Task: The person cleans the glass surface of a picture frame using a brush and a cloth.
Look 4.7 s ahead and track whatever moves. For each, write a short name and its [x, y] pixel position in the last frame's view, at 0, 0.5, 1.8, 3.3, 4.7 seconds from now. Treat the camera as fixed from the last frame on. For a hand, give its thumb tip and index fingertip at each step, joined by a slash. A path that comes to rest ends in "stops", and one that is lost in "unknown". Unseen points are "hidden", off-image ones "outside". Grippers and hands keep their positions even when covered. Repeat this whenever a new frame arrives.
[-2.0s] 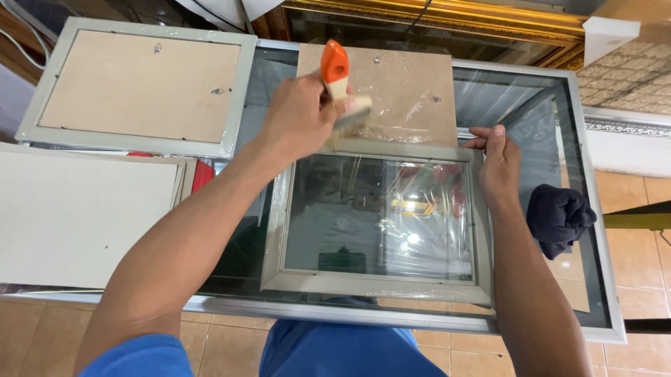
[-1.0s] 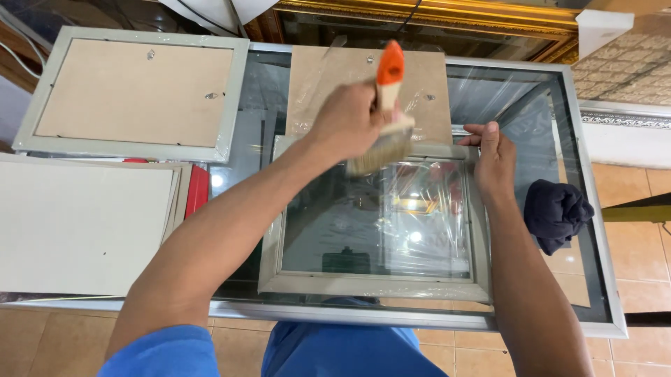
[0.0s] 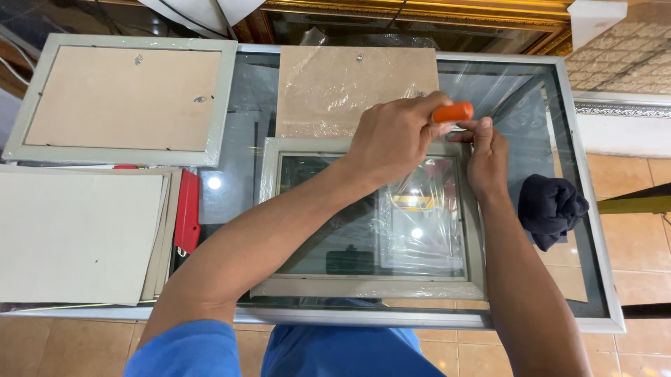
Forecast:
paintbrush with orange-tipped handle: [432, 121] [452, 149] [452, 176] [361, 183] [487, 108]
dark navy cloth: [550, 209] [550, 209] [550, 209] [550, 209] [535, 202]
left hand: [449, 138]/[443, 119] [471, 164]/[464, 152] [274, 139]/[267, 144] [268, 136]/[264, 137] [272, 135]/[268, 138]
right hand: [487, 120]/[457, 126] [507, 113]/[463, 121] [477, 154]/[473, 151] [389, 190]/[386, 177] [512, 218]/[533, 183]

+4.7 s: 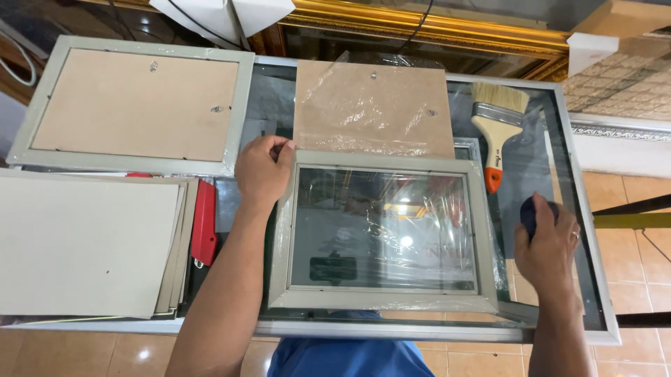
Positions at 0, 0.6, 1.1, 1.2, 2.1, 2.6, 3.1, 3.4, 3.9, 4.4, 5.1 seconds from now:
dark navy cloth: [539, 217] [546, 216] [322, 183] [308, 183] [300, 200] [427, 257] [412, 235] [342, 219] [416, 201] [304, 262] [453, 186]
left hand: [292, 145]/[287, 147] [291, 149]/[286, 150] [293, 151]/[288, 151] [294, 152]/[289, 151] [302, 153]/[294, 151] stops
right hand: [517, 232]/[536, 199] [531, 218]/[547, 203] [321, 206]/[331, 171] [313, 206]/[317, 171] [315, 217]/[306, 196] [433, 273]/[421, 252] [411, 249]/[407, 230] [352, 226]/[360, 210] [412, 209]/[421, 195] [311, 280]/[304, 254] [448, 189]/[457, 177]

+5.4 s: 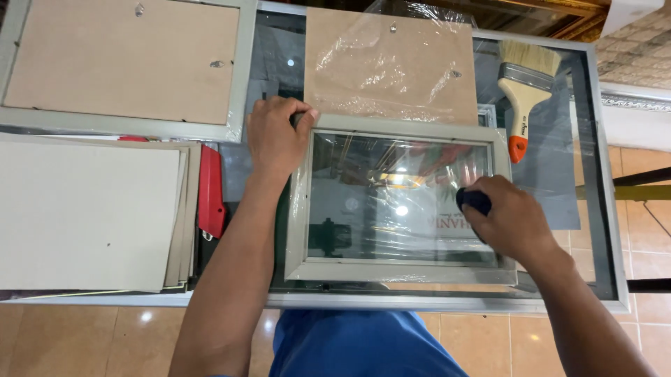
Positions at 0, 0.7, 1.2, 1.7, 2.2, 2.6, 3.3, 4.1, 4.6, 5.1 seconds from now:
dark navy cloth: [473, 201] [445, 175] [464, 169] [340, 156] [353, 159] [473, 172] [390, 167] [444, 171] [329, 156] [394, 168]
right hand: [462, 203]/[466, 183] [436, 186]/[445, 163] [451, 179]/[461, 155] [343, 170]/[349, 144] [357, 168]/[367, 142] [456, 182]/[466, 157] [391, 178]/[394, 152] [430, 182]/[436, 158] [331, 169]/[330, 141] [392, 186]/[411, 144]

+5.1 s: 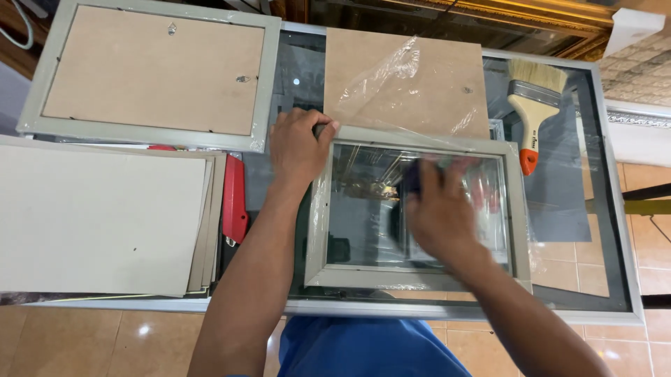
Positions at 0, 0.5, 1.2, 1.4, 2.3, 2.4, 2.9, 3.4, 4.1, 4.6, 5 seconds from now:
dark navy cloth: [412, 180] [482, 233] [342, 151] [361, 161] [413, 202] [426, 188] [455, 211] [448, 202] [433, 197] [345, 170] [436, 186]
left hand: [336, 126]/[327, 125] [336, 125]/[328, 126] [334, 125]/[325, 125] [335, 125]/[326, 124] [353, 121]/[345, 104] [410, 181]/[399, 137] [445, 231]/[424, 210] [441, 223]/[434, 207] [434, 195]/[411, 179] [350, 145]/[326, 145] [438, 164]/[417, 162]
right hand: [410, 197]/[429, 157] [484, 252]/[463, 223] [348, 175]/[336, 147] [368, 176]/[359, 150] [430, 205]/[419, 172] [442, 200]/[434, 165] [484, 195]/[455, 171] [450, 227]/[443, 183] [441, 203]/[448, 179] [511, 182]/[525, 158] [514, 181]/[519, 166]

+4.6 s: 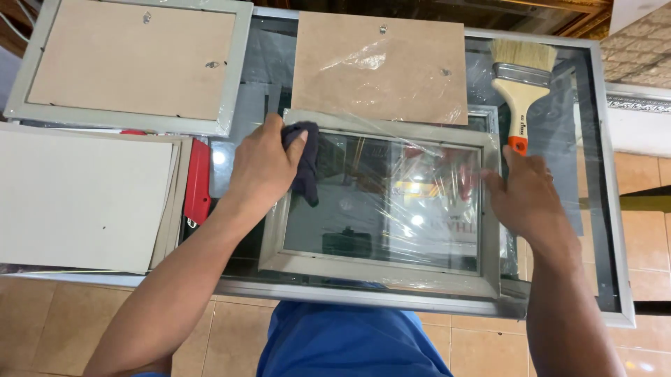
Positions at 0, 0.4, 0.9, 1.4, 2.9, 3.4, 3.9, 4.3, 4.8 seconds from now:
dark navy cloth: [303, 157] [402, 175] [377, 169] [417, 181] [308, 198] [463, 235] [378, 241] [436, 217] [447, 187]
left hand: [306, 132]/[284, 132] [404, 152]/[384, 150] [374, 146]/[356, 146] [424, 175]/[404, 158] [327, 206]/[300, 180] [446, 244]/[456, 223] [363, 233]/[383, 235] [419, 224]/[421, 207] [433, 200]/[430, 186]

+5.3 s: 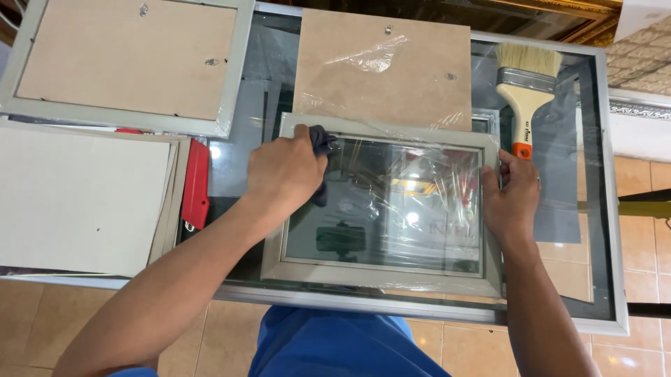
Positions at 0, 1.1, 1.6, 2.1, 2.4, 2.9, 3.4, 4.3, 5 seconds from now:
dark navy cloth: [319, 157] [485, 166] [444, 262] [384, 228] [464, 186] [481, 186] [464, 166] [358, 177] [438, 253]
left hand: [331, 161]/[308, 144] [470, 173]/[468, 157] [424, 252]/[440, 252] [359, 229]/[388, 219] [446, 205]/[458, 170] [392, 115]/[405, 107] [312, 100]/[294, 72] [294, 110]/[285, 114] [293, 111]/[289, 110]
right hand: [484, 171]/[497, 155] [490, 176]/[497, 155] [485, 172]/[497, 154] [486, 173]/[498, 155] [495, 167]/[508, 148] [481, 178]/[491, 161] [453, 177]/[476, 154] [370, 181]/[371, 153] [443, 279]/[418, 241]

